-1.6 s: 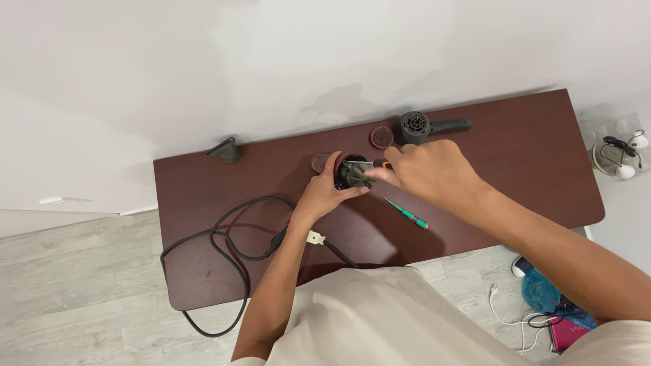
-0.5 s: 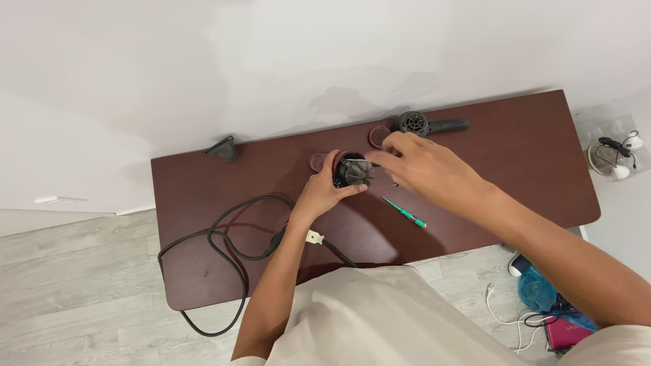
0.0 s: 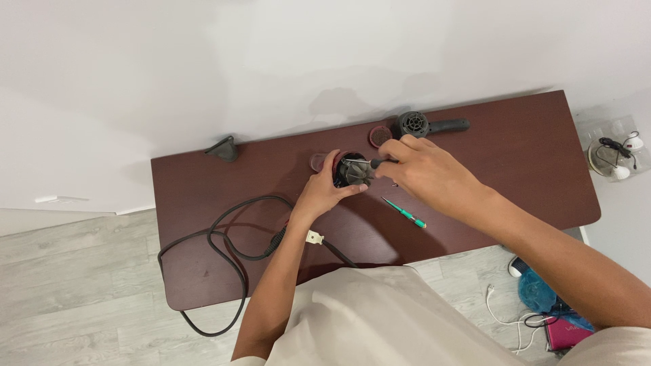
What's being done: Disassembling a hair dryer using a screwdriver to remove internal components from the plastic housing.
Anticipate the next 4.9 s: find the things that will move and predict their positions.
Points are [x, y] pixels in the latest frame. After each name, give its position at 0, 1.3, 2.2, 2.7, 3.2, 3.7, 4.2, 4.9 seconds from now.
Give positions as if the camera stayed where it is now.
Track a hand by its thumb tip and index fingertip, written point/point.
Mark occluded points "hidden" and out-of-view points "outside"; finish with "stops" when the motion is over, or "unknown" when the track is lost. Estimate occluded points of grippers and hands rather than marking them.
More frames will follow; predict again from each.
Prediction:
dark red hair dryer housing: [338, 168] [337, 167] [337, 169] [334, 168] [335, 168] [333, 169] [329, 169] [325, 175]
orange and black screwdriver: [379, 163] [381, 159] [379, 142] [348, 153] [348, 153] [435, 168] [436, 183] [439, 194]
right hand: [395, 180]/[389, 176] [404, 166]/[395, 169] [375, 167]/[380, 133] [348, 166]/[358, 163] [350, 166]/[361, 165] [420, 175]/[422, 173] [425, 184]/[435, 180] [419, 190]/[428, 176]

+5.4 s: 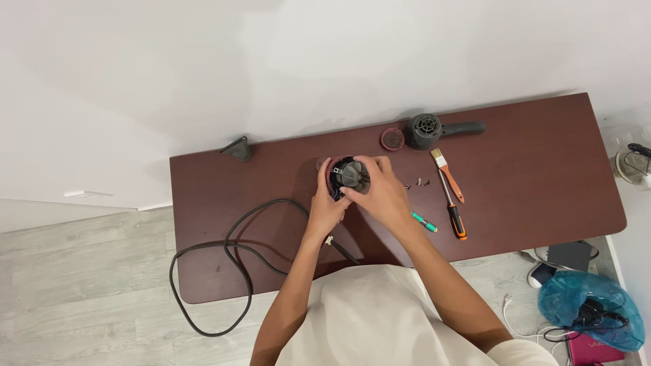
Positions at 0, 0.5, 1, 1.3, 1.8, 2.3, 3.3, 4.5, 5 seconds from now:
dark red hair dryer housing: [333, 178] [332, 183] [332, 184] [333, 182] [337, 183] [335, 179] [336, 177] [329, 178] [322, 171]
motor, fan and heater assembly: [352, 175] [352, 176] [354, 175] [351, 177] [358, 174] [370, 175] [368, 177] [359, 177] [350, 165]
left hand: [355, 190]/[330, 160] [339, 192]/[327, 161] [325, 174]/[326, 159] [325, 173]/[327, 158] [327, 171]/[331, 158] [322, 170]/[326, 156] [323, 166]/[326, 153] [308, 172]/[309, 156] [299, 164]/[299, 152]
right hand: [346, 191]/[356, 159] [346, 191]/[353, 163] [345, 191]/[350, 161] [342, 192]/[348, 164] [349, 189]/[354, 161] [367, 189]/[376, 160] [366, 191]/[375, 162] [380, 167]/[364, 163] [407, 221]/[417, 207]

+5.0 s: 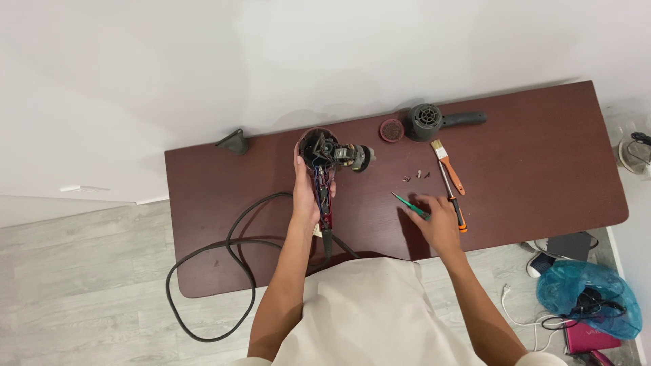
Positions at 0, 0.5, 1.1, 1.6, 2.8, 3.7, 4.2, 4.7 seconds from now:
dark red hair dryer housing: [319, 163] [310, 154] stops
motor, fan and heater assembly: [349, 157] [340, 139] stops
green tester screwdriver: [413, 207] [395, 204] [320, 238] [286, 249] [339, 214] [280, 202] [307, 190] [285, 183]
left hand: [296, 156]/[296, 144] [287, 147]/[318, 150] [289, 144]/[312, 143] [292, 145]/[304, 140] [287, 146]/[315, 144] [293, 144]/[293, 136] stops
right hand: [407, 213]/[417, 199] [413, 203]/[414, 199] [364, 212]/[367, 207] [356, 212]/[357, 206] [377, 191]/[375, 195] [334, 186]/[339, 182] [359, 174]/[355, 176] [360, 160]/[363, 157]

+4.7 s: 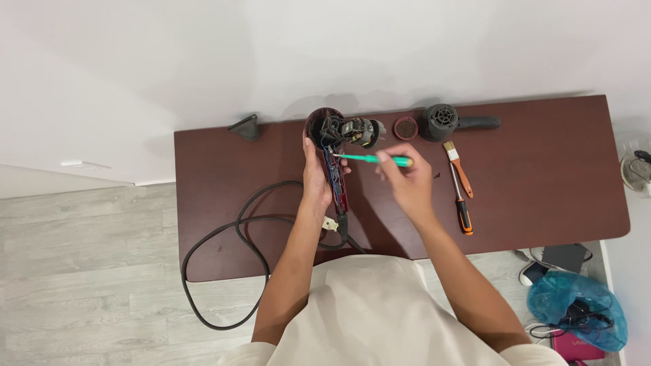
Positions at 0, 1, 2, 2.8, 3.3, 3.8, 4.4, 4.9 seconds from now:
dark red hair dryer housing: [328, 143] [323, 144] [318, 143] [316, 142] [316, 143] [311, 142] [320, 143] [320, 144]
motor, fan and heater assembly: [357, 131] [352, 131] [347, 129] [344, 127] [344, 127] [339, 124] [349, 125] [350, 129]
green tester screwdriver: [374, 159] [379, 167] [366, 168] [376, 181] [367, 191] [359, 188] [359, 201] [356, 192]
left hand: [308, 138]/[305, 130] [304, 144]/[310, 136] [297, 143]/[321, 139] [290, 139]/[327, 144] [293, 139]/[328, 144] [288, 139]/[322, 141] [299, 138]/[322, 136] [299, 139]/[304, 131]
right hand: [378, 155]/[381, 153] [380, 159]/[382, 162] [366, 163]/[367, 164] [379, 172]/[381, 177] [366, 190]/[368, 189] [366, 179]/[362, 184] [339, 206]/[343, 194] [340, 197]/[344, 194]

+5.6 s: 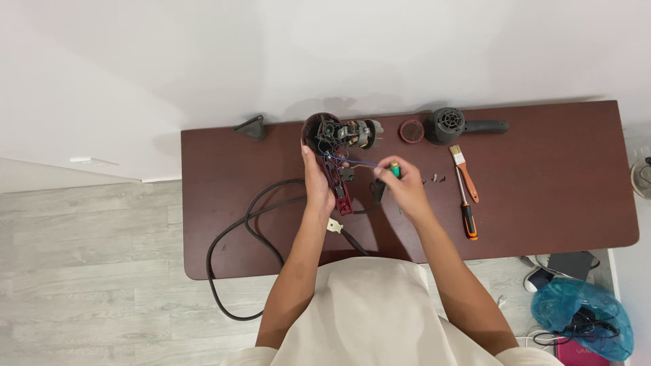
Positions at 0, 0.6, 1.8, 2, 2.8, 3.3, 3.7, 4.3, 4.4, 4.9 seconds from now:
dark red hair dryer housing: [325, 149] [341, 150] [329, 149] [329, 148] [330, 150] [328, 148] [324, 146] [322, 146] [323, 146] [329, 148]
motor, fan and heater assembly: [355, 133] [372, 142] [358, 136] [358, 135] [360, 139] [358, 136] [354, 132] [351, 133] [352, 133] [358, 132]
green tester screwdriver: [395, 171] [348, 208] [369, 164] [369, 165] [366, 167] [365, 168] [360, 167] [354, 169] [354, 169] [372, 164]
left hand: [305, 145]/[305, 135] [322, 145]/[320, 132] [308, 143]/[311, 134] [308, 145]/[314, 136] [309, 145]/[312, 137] [307, 144]/[312, 135] [306, 144]/[319, 138] [304, 145]/[326, 143] [304, 146]/[326, 143] [310, 146]/[315, 140]
right hand: [376, 171]/[378, 168] [336, 217]/[336, 206] [376, 164]/[370, 158] [375, 166]/[370, 161] [377, 165]/[369, 160] [375, 170]/[369, 164] [371, 170]/[364, 163] [366, 169]/[359, 164] [367, 169]/[360, 164] [387, 158]/[376, 157]

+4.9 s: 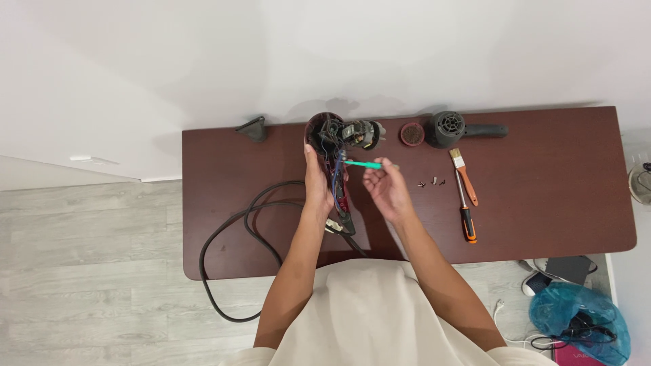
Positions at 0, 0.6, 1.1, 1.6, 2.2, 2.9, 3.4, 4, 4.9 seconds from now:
dark red hair dryer housing: [329, 148] [333, 151] [333, 152] [333, 154] [332, 154] [326, 151] [318, 160] [325, 148] [283, 157]
motor, fan and heater assembly: [358, 133] [364, 140] [363, 140] [363, 143] [362, 142] [366, 147] [423, 161] [412, 218] [424, 207]
green tester screwdriver: [371, 165] [403, 182] [406, 195] [409, 196] [417, 198] [417, 198] [417, 198] [417, 198] hidden
left hand: [310, 146]/[315, 141] [311, 146]/[310, 135] [311, 147]/[312, 136] [310, 147]/[313, 137] [309, 147]/[311, 137] [305, 145]/[309, 139] [294, 158]/[327, 150] [332, 157]/[330, 138] [277, 179]/[283, 150]
right hand: [386, 159]/[376, 158] [393, 178]/[392, 174] [402, 198]/[399, 184] [379, 177]/[400, 140] [360, 158]/[361, 128] [363, 172]/[367, 131] [412, 182]/[436, 149] [406, 245]/[418, 209] [416, 230]/[428, 198]

